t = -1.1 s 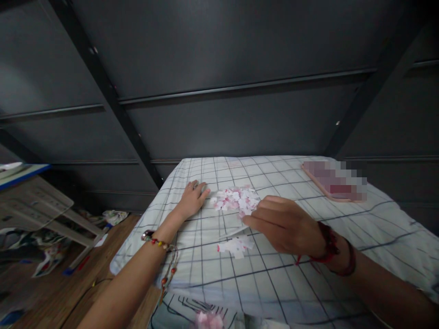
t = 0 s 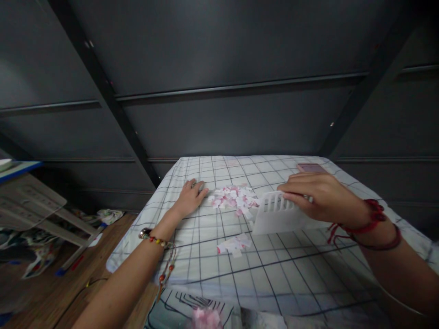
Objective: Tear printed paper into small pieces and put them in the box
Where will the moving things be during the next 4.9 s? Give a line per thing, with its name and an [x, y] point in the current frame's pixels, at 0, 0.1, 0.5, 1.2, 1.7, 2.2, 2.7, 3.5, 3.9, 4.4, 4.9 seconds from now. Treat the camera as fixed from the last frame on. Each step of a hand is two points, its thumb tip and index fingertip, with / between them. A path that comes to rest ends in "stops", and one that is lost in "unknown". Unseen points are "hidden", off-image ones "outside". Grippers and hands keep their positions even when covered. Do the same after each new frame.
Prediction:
white slotted plastic card: [278, 214] [277, 209] [283, 198] [274, 199] [269, 206] [265, 214] [259, 218] [254, 232] [232, 251] [246, 275] [262, 286]
small clump of white paper scraps: [235, 245] [235, 245] [235, 245] [235, 245] [235, 245] [235, 245] [235, 245] [235, 245] [235, 245] [244, 265] [253, 275]
left hand: [207, 189]/[205, 184] [207, 189]/[205, 184] [207, 189]/[204, 184] [207, 190]/[204, 184] [207, 190]/[205, 185] [207, 190]/[205, 185] [206, 190]/[204, 184] [194, 237]/[190, 216] [191, 243]/[190, 222] stops
right hand: [282, 192]/[283, 200] [283, 189]/[282, 196] [293, 182]/[287, 184] [286, 187]/[279, 192] [284, 193]/[280, 200] [281, 199]/[278, 206] [275, 205]/[269, 212] [269, 219]/[256, 212] [250, 235]/[237, 238] [278, 256]/[262, 259] [301, 264]/[282, 277]

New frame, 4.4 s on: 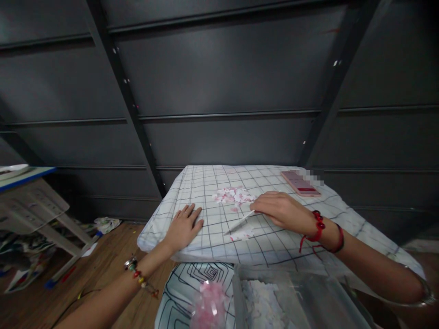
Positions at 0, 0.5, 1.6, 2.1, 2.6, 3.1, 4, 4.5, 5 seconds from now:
white slotted plastic card: [243, 222] [252, 229] [259, 225] [261, 230] [260, 234] [273, 255] [255, 195] [254, 197] [254, 200]
small clump of white paper scraps: [241, 235] [247, 240] [257, 242] [257, 243] [256, 246] [263, 281] hidden hidden hidden
left hand: [202, 220]/[201, 209] [202, 220]/[201, 209] [231, 258]/[235, 223] [229, 259]/[234, 223] [230, 259]/[235, 223] [230, 259]/[235, 223] [223, 215]/[227, 205] [219, 217]/[224, 208] [219, 217]/[224, 212]
right hand: [260, 208]/[251, 214] [272, 214]/[263, 224] [277, 221]/[269, 225] [278, 225]/[267, 226] [277, 225]/[267, 228] [292, 238]/[286, 245] [271, 191]/[257, 189] [271, 192]/[259, 190] [269, 194]/[259, 194]

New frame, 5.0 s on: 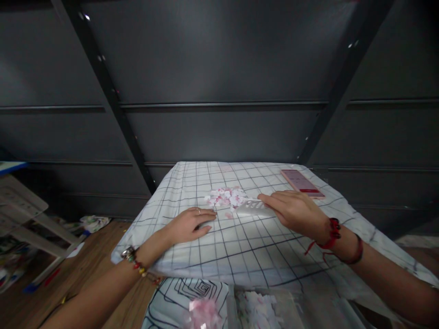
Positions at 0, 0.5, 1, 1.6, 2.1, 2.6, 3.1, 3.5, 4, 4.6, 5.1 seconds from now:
white slotted plastic card: [254, 208] [254, 204] [255, 203] [251, 207] [253, 209] [264, 209] [262, 207] [257, 208] [253, 212] [230, 201] [225, 202]
left hand: [211, 227]/[218, 220] [210, 227]/[218, 220] [210, 227]/[218, 220] [209, 226]/[218, 221] [210, 226]/[218, 221] [210, 227]/[218, 221] [209, 226]/[218, 223] [201, 213]/[208, 209] [202, 213]/[207, 206] [187, 207]/[194, 201] [188, 208]/[192, 203]
right hand: [272, 202]/[259, 200] [273, 199]/[260, 196] [273, 198]/[259, 194] [270, 201]/[256, 198] [273, 203]/[259, 200] [286, 205]/[272, 201] [280, 204]/[266, 200] [276, 204]/[262, 199] [269, 206]/[257, 202] [246, 197]/[232, 194] [242, 196]/[230, 195]

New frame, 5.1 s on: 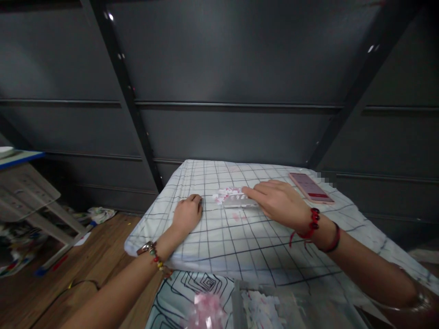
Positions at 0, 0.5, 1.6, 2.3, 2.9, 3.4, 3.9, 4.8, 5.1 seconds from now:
white slotted plastic card: [238, 200] [243, 210] [238, 207] [255, 213] [245, 209] [254, 208] [259, 207] [244, 224] [244, 217]
left hand: [198, 204]/[202, 200] [197, 204]/[199, 200] [199, 204]/[200, 200] [200, 204]/[201, 199] [200, 203]/[201, 200] [200, 204]/[200, 200] [200, 203]/[201, 200] [198, 241]/[201, 218] [197, 246]/[200, 219]
right hand: [255, 195]/[243, 194] [249, 196]/[244, 200] [248, 197]/[243, 201] [275, 208]/[261, 209] [263, 204]/[248, 206] [271, 203]/[254, 204] [279, 204]/[261, 203] [266, 228]/[250, 221] [264, 219]/[249, 213]

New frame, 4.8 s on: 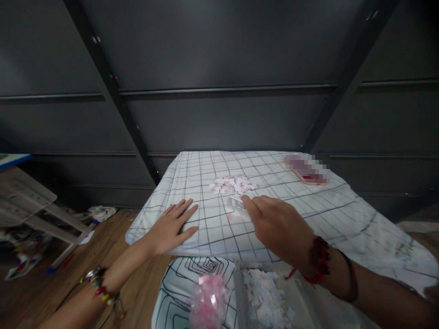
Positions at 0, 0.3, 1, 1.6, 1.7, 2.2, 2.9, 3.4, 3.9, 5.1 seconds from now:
white slotted plastic card: [238, 207] [237, 202] [209, 277] [272, 173] [268, 171] [266, 162] [281, 168] [281, 168] [279, 171] [278, 167]
left hand: [196, 228]/[198, 207] [195, 233]/[197, 208] [194, 237]/[196, 210] [207, 201]/[204, 192] [212, 191]/[208, 178] [225, 187]/[223, 165] unknown
right hand: [259, 210]/[244, 205] [257, 202]/[243, 198] [234, 280]/[219, 277] [282, 163]/[271, 159] [279, 160]/[269, 156] [278, 154]/[264, 152] [291, 157]/[281, 159] stops

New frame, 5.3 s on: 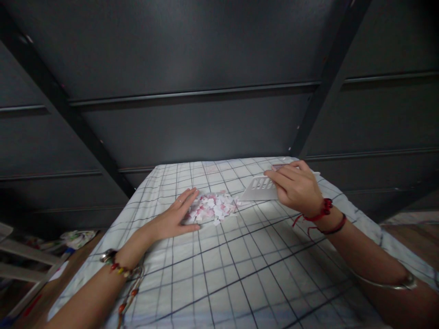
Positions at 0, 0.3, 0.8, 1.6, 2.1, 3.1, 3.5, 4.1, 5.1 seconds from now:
white slotted plastic card: [263, 189] [263, 188] [261, 191] [259, 196] [262, 198] [247, 206] [248, 210] [245, 210] [245, 206]
right hand: [278, 180]/[264, 177] [277, 179]/[265, 175] [276, 181]/[263, 177] [275, 184]/[262, 184] [275, 185]/[264, 186] [266, 196]/[251, 195] [267, 201]/[251, 201] [268, 202]/[249, 202] [267, 198]/[250, 198]

